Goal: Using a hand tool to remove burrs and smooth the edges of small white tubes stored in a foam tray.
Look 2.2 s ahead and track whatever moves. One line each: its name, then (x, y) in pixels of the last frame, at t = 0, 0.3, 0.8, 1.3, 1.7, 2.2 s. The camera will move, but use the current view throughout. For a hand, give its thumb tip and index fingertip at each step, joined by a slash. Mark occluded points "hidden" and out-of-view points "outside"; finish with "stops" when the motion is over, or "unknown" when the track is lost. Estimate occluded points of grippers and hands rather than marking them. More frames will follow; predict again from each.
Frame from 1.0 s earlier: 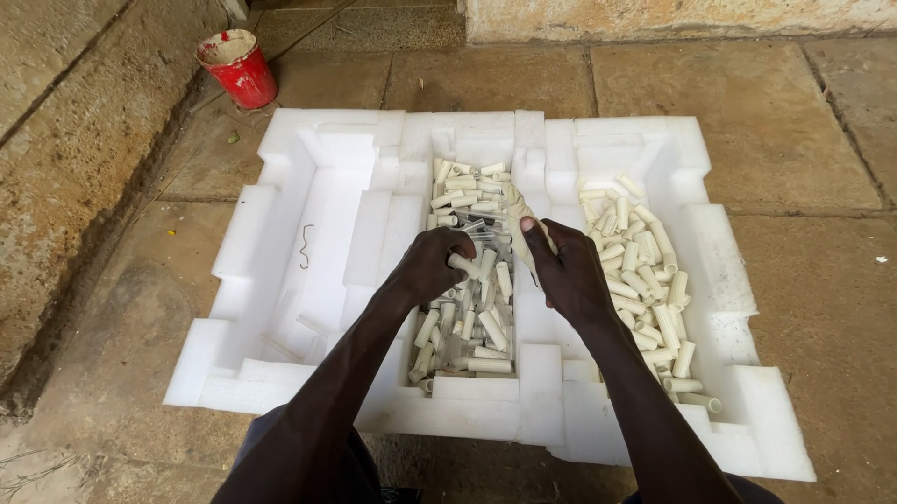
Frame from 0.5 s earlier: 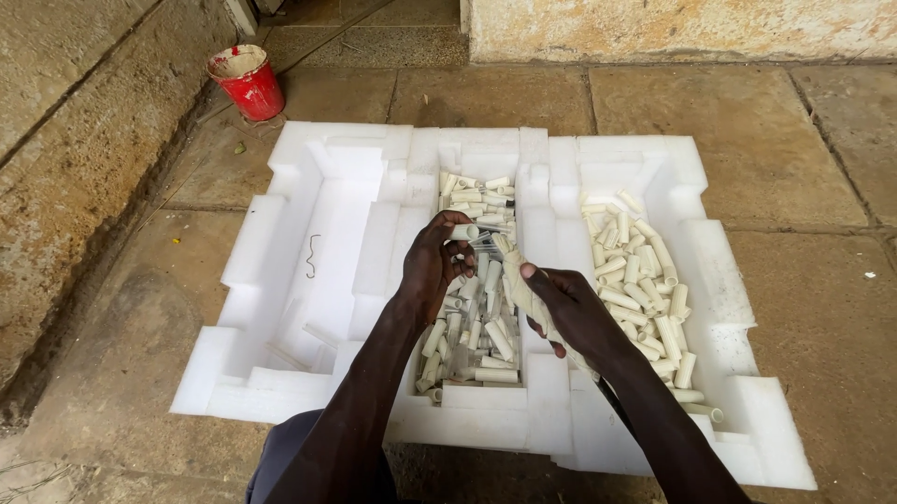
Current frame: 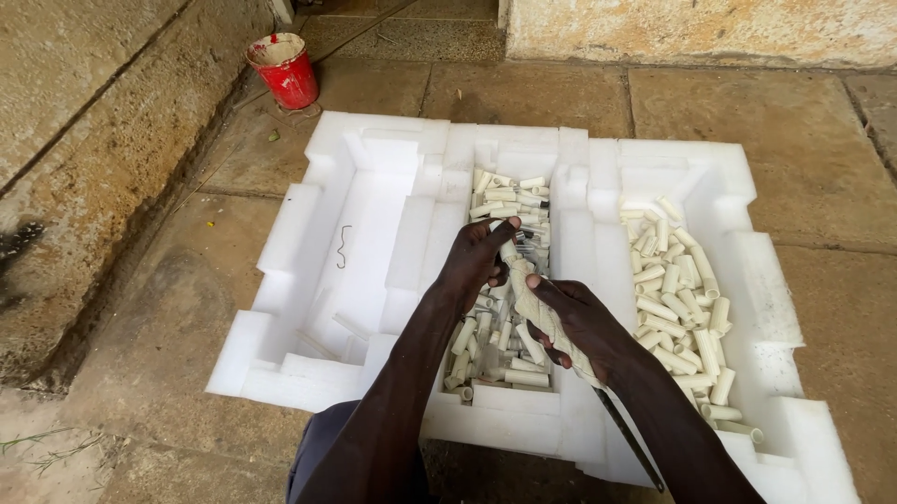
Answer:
cloth-wrapped metal file tool: (552, 328) (536, 323) (546, 287) (555, 275) (541, 293) (563, 266)
small white tube: (503, 242) (502, 238) (513, 231) (521, 225) (492, 204) (533, 224)
left hand: (520, 221)/(519, 243) (517, 224)/(515, 248) (523, 221)/(532, 224) (539, 211)/(526, 219) (508, 195)/(504, 190) (530, 220)/(549, 232)
right hand: (521, 274)/(516, 314) (515, 275)/(529, 289) (530, 265)/(542, 278) (541, 257)/(553, 274) (535, 269)/(542, 306) (557, 253)/(575, 284)

